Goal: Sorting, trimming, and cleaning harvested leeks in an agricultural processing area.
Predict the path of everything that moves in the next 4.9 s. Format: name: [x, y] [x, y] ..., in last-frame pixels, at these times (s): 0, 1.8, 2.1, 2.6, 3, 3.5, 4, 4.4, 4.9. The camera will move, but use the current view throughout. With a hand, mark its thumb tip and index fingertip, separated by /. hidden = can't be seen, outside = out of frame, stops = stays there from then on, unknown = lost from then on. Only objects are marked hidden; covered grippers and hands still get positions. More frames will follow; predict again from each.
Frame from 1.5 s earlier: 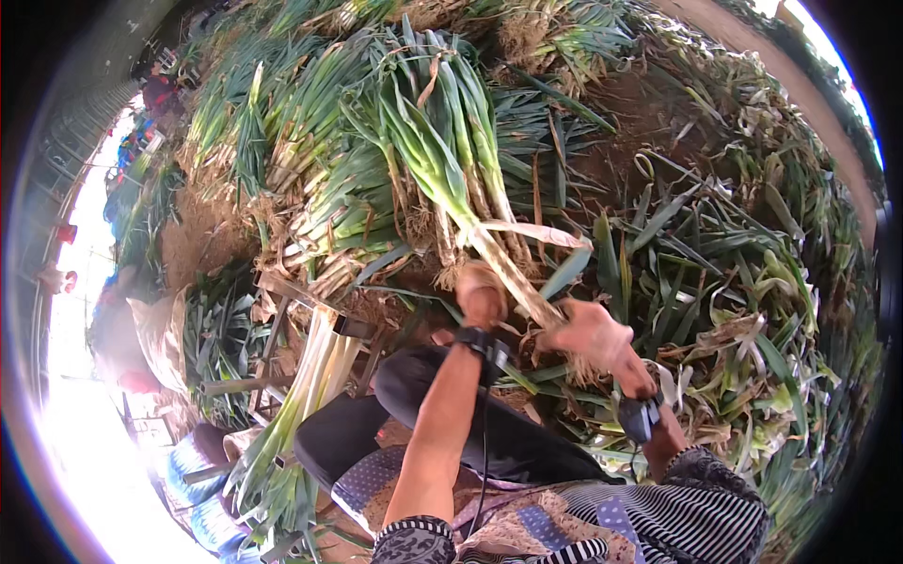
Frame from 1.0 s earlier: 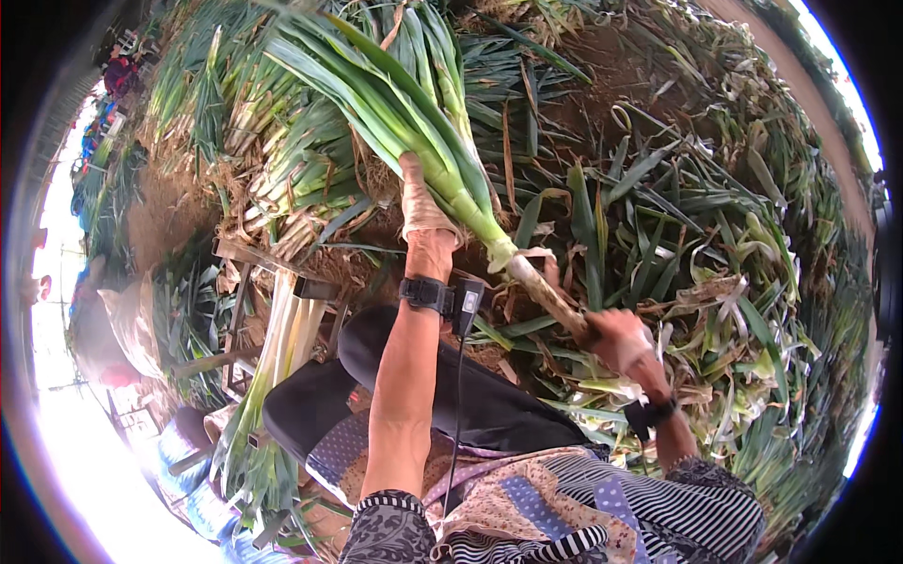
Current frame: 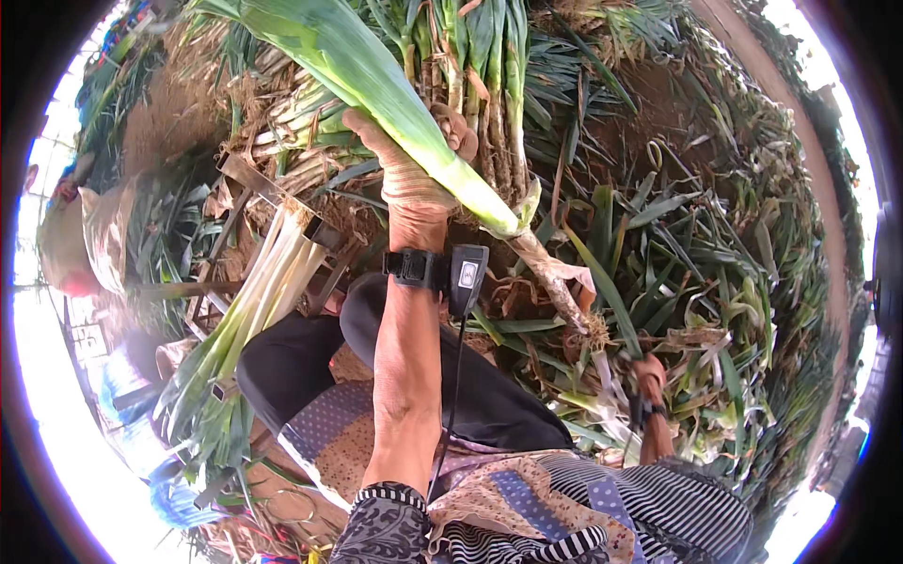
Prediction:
thick leek with curved white stalk: [435, 158] [465, 157] [466, 175] [429, 187] [438, 193] [416, 182] [384, 170] [419, 174] [423, 192]
left hand: [333, 123]/[431, 111] [467, 117]/[428, 96] [467, 123]/[428, 100] [373, 118]/[396, 106] [340, 121]/[409, 106] [354, 94]/[361, 98] [340, 134]/[331, 141] [350, 114]/[385, 110] [345, 135]/[404, 124]
right hand: [632, 357]/[639, 357] [521, 283]/[525, 279] [563, 357]/[562, 353] [630, 346]/[632, 329] [525, 276]/[515, 271] [636, 408]/[627, 388] [502, 204]/[515, 177] [547, 199]/[554, 192] [509, 243]/[514, 240]

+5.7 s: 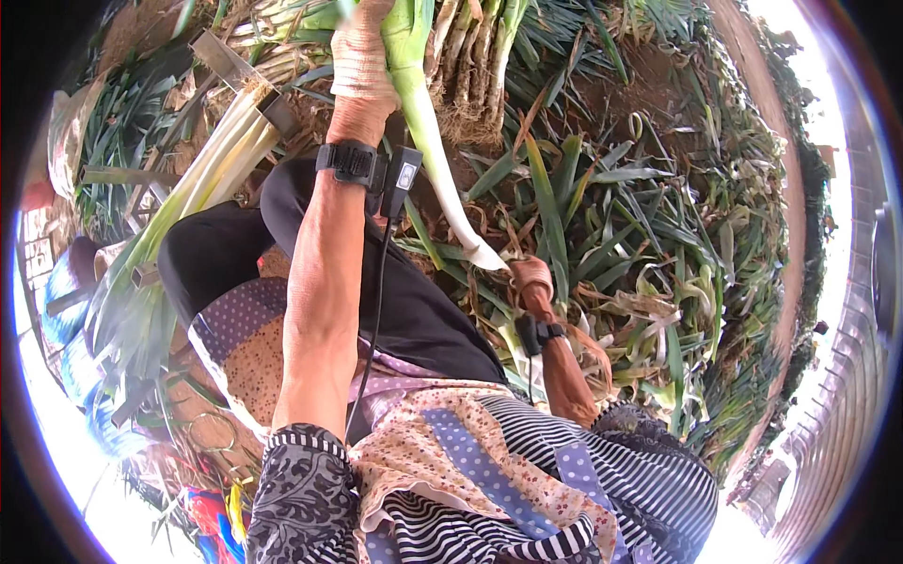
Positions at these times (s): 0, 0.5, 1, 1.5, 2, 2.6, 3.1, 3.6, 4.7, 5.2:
thick leek with curved white stalk: [412, 92] [384, 76] [359, 67] [334, 66] [349, 99] [344, 70] [321, 81] [316, 83] [319, 90] [309, 109]
left hand: outside/[416, 0] outside outside/[324, 4] [295, 10]/[288, 20] [306, 31]/[292, 45] [295, 3]/[291, 13] [248, 29]/[258, 13] [210, 45]/[250, 24] [210, 48]/outside [190, 44]/[229, 8]
right hand: [514, 263]/[520, 260] [493, 260]/[490, 256] [491, 255]/[494, 250] [587, 336]/[594, 326] [494, 242]/[502, 198] [563, 332]/[566, 309] [529, 279]/[568, 230] [564, 302]/[570, 292] [492, 183]/[488, 163] [490, 175]/[507, 156]

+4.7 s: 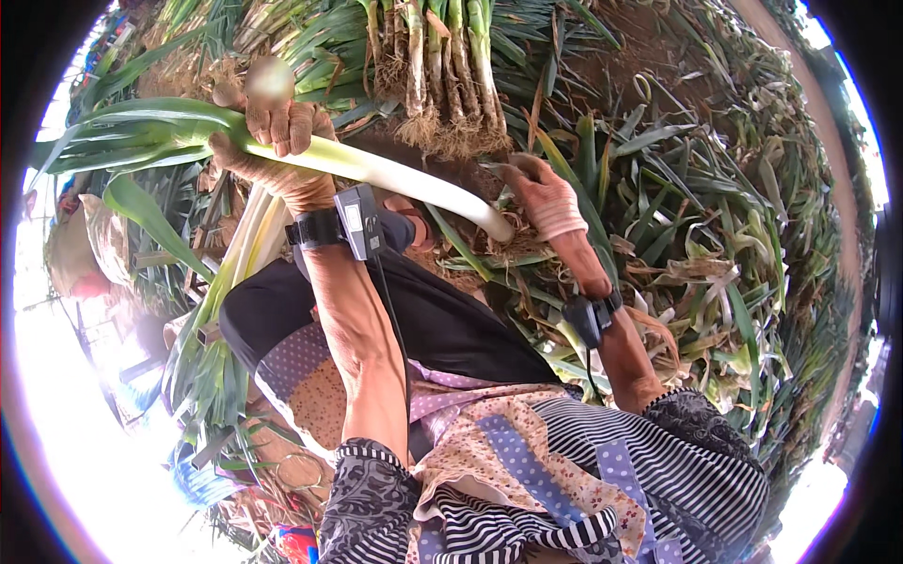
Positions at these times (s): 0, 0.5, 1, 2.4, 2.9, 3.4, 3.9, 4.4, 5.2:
thick leek with curved white stalk: [310, 152] [300, 171] [259, 315] [288, 302] [296, 308] [286, 296] [268, 291] [250, 284] [172, 415]
left hand: [213, 145]/[224, 86] [193, 150]/[211, 117] [174, 373]/[148, 303] [201, 345]/[188, 301] [199, 358]/[185, 316] [176, 344]/[206, 327] [178, 333]/[179, 293] [181, 281]/[197, 269] [139, 430]/[155, 423]
right hand: [510, 187]/[501, 170] [508, 181]/[520, 158] [442, 206]/[425, 167] [487, 272]/[484, 243] [524, 238]/[531, 229] [569, 260]/[580, 238] [503, 250]/[502, 239] [524, 250]/[535, 187] [527, 159]/[533, 147]

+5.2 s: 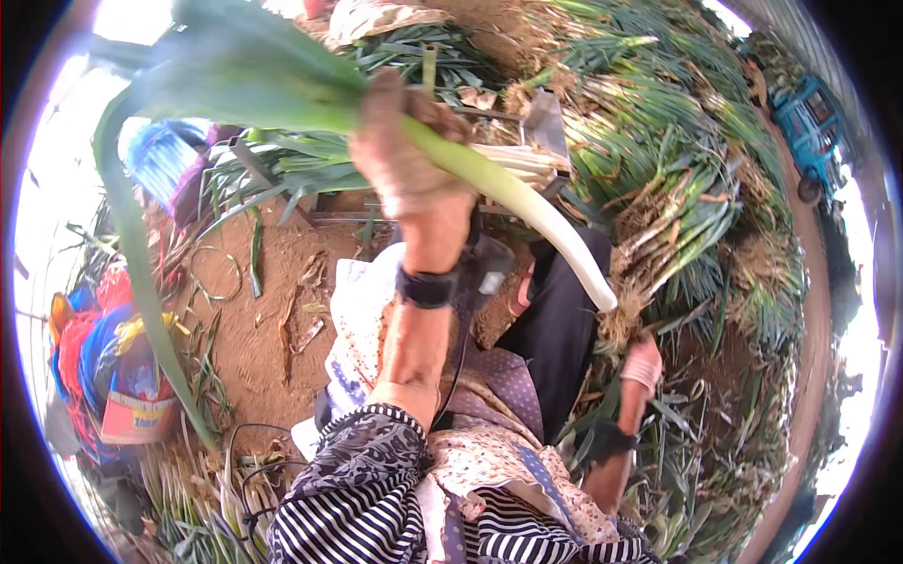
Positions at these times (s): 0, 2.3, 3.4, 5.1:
thick leek with curved white stalk: [402, 130] [462, 155] hidden hidden
slender leek with straight stalk: hidden hidden [659, 216] [670, 297]
left hand: [380, 80]/[397, 106] [530, 130]/[529, 142] [634, 226]/[630, 232] [646, 289]/[633, 297]
right hand: [631, 343]/[637, 342] [596, 396]/[600, 392] [615, 249]/[615, 257] [618, 380]/[613, 382]

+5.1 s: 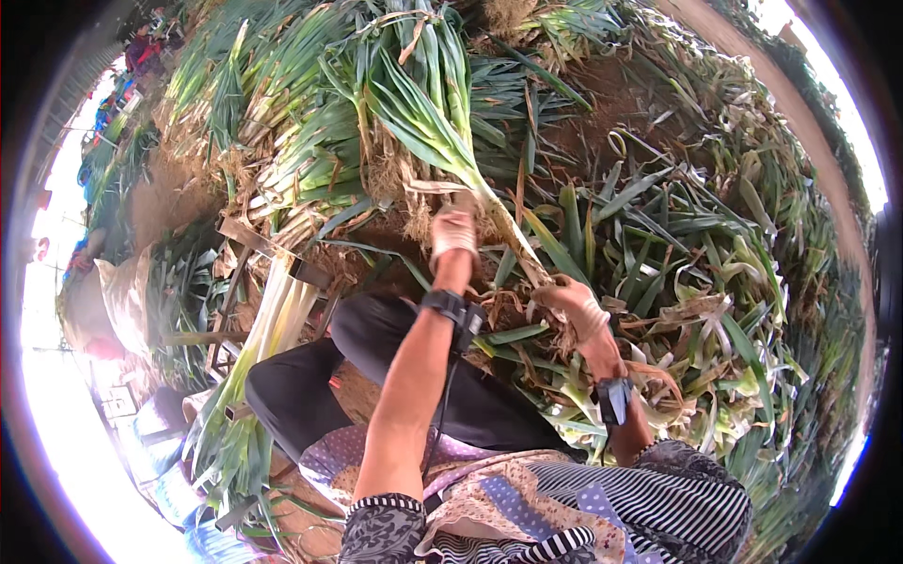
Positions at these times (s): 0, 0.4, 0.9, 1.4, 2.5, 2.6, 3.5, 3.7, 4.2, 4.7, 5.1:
slender leek with straight stalk: [473, 176] [486, 193] [488, 209] [421, 195] [406, 206] [412, 201] [407, 218] [379, 233] [373, 240] [400, 255] [397, 222]
left hand: [456, 194]/[459, 211] [506, 234]/[510, 254] [448, 183]/[477, 193] [410, 174]/[404, 165] [360, 184]/[379, 170] [390, 177]/[390, 165] [376, 172]/[361, 166] [326, 189]/[328, 183] [310, 193]/[304, 203] [333, 191]/[346, 198] [315, 187]/[341, 189]
right hand: [530, 292]/[534, 290] [564, 324]/[565, 312] [606, 405]/[608, 373] [494, 254]/[528, 213] [476, 253]/[480, 209] [458, 251]/[456, 215] [624, 447]/[629, 438] [646, 428]/[650, 427] [550, 338]/[562, 311] [568, 412]/[572, 378] [668, 376]/[687, 338]

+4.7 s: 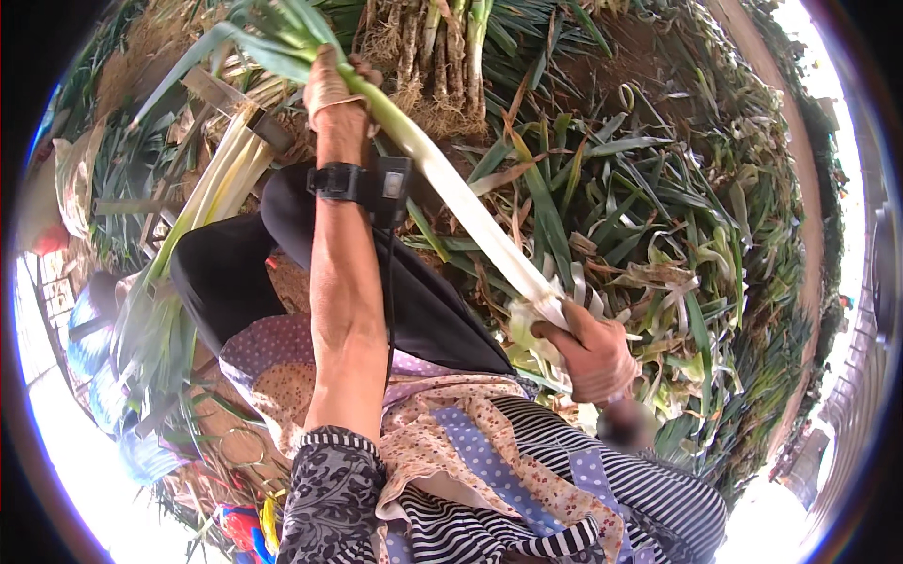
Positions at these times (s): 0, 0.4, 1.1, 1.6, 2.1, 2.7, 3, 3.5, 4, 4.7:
slender leek with straight stalk: [388, 116] [387, 90] [423, 65] [422, 65] [362, 75] [398, 82] [404, 82] [406, 89] [407, 102] [370, 94]
left hand: [326, 44]/[337, 56] [309, 33]/[336, 44] [421, 54]/[416, 46] [413, 72]/[410, 67] [264, 70]/[339, 38] [340, 32]/[403, 38] [377, 20]/[394, 33] [411, 66]/[401, 41] [396, 40]/[378, 28] [310, 30]/[342, 33]
right hand: [535, 334]/[546, 298] [626, 330]/[652, 299] [537, 210]/[558, 185] [520, 231]/[542, 205] [504, 254]/[528, 220] [441, 116]/[428, 107] [493, 202]/[478, 193] [473, 216]/[456, 200] [532, 329]/[529, 321] [484, 172]/[507, 140]

